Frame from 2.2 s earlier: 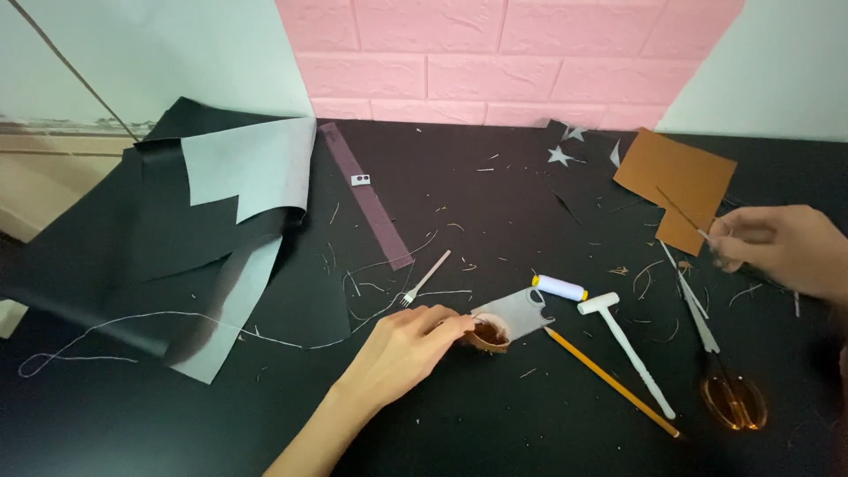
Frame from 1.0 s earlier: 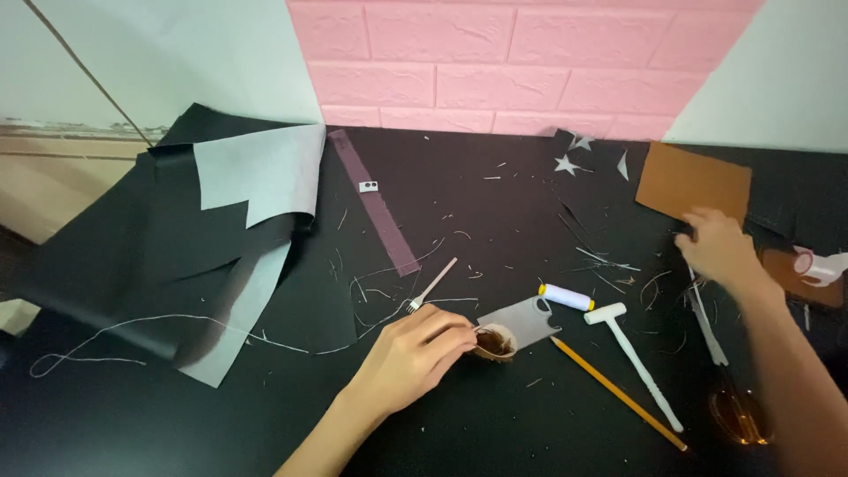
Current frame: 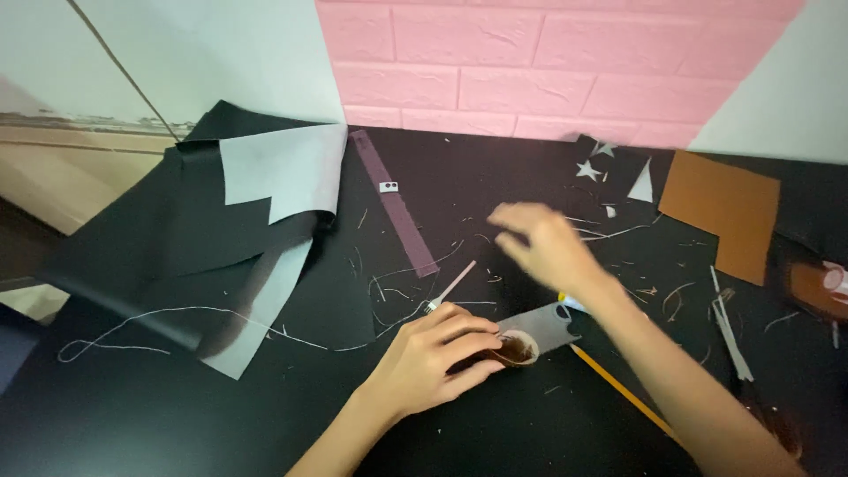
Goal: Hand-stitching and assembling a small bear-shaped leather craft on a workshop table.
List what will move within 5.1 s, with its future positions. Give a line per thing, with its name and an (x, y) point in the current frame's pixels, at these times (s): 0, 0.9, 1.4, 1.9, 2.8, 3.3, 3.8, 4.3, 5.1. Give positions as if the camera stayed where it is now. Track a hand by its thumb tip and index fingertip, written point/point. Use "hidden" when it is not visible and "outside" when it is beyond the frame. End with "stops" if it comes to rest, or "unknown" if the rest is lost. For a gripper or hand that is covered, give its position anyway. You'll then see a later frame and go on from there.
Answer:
brown bear-shaped leather pouch: (514, 348) (494, 356) (503, 360) (507, 359) (520, 359) stops
small white scrap with two black holes: (388, 187) (388, 187) (393, 205) (421, 241) (543, 394) (540, 407) (528, 381) (510, 370) (503, 366)
short black and grey leather strip: hidden hidden hidden (517, 379) (541, 364) (544, 404) (533, 385) (520, 387) (510, 383)
left hand: (501, 362)/(498, 344) (414, 252)/(430, 254) (383, 207)/(383, 208) (520, 331)/(525, 343) (540, 400)/(543, 403) (542, 403)/(532, 395) (530, 391)/(528, 364) (514, 374)/(509, 367) (509, 372)/(504, 365)
right hand: (499, 241)/(488, 218) (512, 385)/(492, 364) (511, 389)/(489, 367) (509, 373)/(499, 383) (541, 415)/(531, 377) (537, 407)/(530, 397) (527, 377)/(517, 369) (631, 206)/(624, 200) (621, 214)/(616, 216)

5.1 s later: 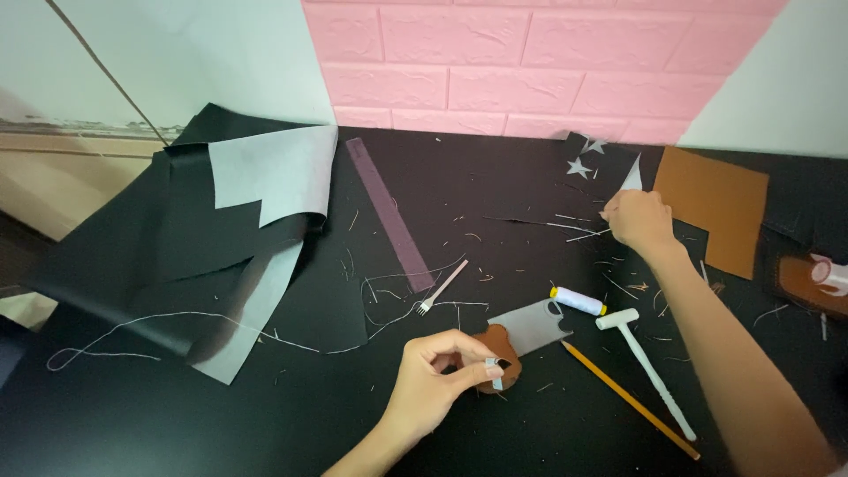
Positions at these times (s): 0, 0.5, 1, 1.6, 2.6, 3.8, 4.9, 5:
brown bear-shaped leather pouch: (497, 358) (497, 358) (497, 358) (497, 358) (503, 374) (488, 377) (479, 369) (479, 370)
small white scrap with two black holes: (492, 363) (487, 357) (494, 352) (510, 371) (548, 370) hidden hidden hidden
short black and grey leather strip: (497, 380) (494, 377) (496, 374) (507, 395) (537, 380) hidden hidden hidden
small rounded white scrap: (604, 213) (611, 203) (546, 328) (516, 367) (556, 369) hidden hidden hidden
left hand: (500, 369)/(495, 362) (495, 363)/(493, 352) (501, 362)/(488, 354) (515, 386)/(503, 379) (498, 393)/(506, 357) (504, 397)/(503, 354) (505, 376)/(507, 350) (503, 373)/(508, 350)
right hand: (612, 210)/(607, 212) (609, 204)/(611, 198) (540, 341)/(537, 324) (508, 374)/(504, 379) (551, 371)/(544, 369) (483, 366)/(501, 328) (511, 374)/(507, 352) (510, 373)/(507, 353)

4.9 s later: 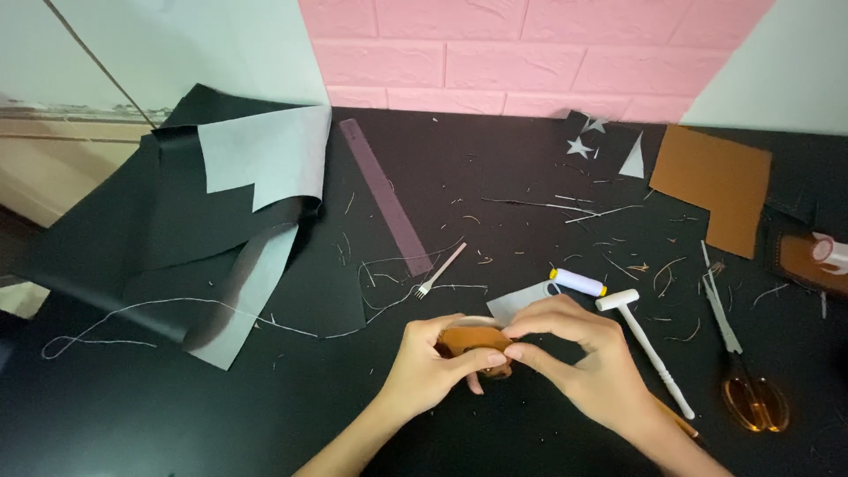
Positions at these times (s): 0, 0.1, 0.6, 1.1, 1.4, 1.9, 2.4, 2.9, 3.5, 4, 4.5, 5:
brown bear-shaped leather pouch: (474, 348) (474, 349) (478, 342) (486, 350) (480, 343) (491, 359) (495, 366) (491, 364) (481, 354) stops
left hand: (502, 356)/(504, 331) (501, 353)/(506, 331) (506, 362)/(512, 327) (507, 374)/(511, 338) (501, 362)/(501, 333) (511, 386)/(513, 351) (506, 373)/(504, 351) (505, 367)/(494, 346) (500, 359)/(493, 336) (500, 353)/(496, 325) (505, 360)/(499, 333) (498, 351)/(498, 319)
right hand: (509, 354)/(504, 333) (507, 354)/(505, 334) (517, 356)/(513, 320) (514, 380)/(508, 365) (518, 369)/(493, 316) (523, 347)/(508, 343) (502, 360)/(524, 334) (518, 336)/(484, 318) (513, 371)/(490, 324) (515, 353)/(501, 326) (519, 353)/(505, 327) (516, 343)/(509, 331)

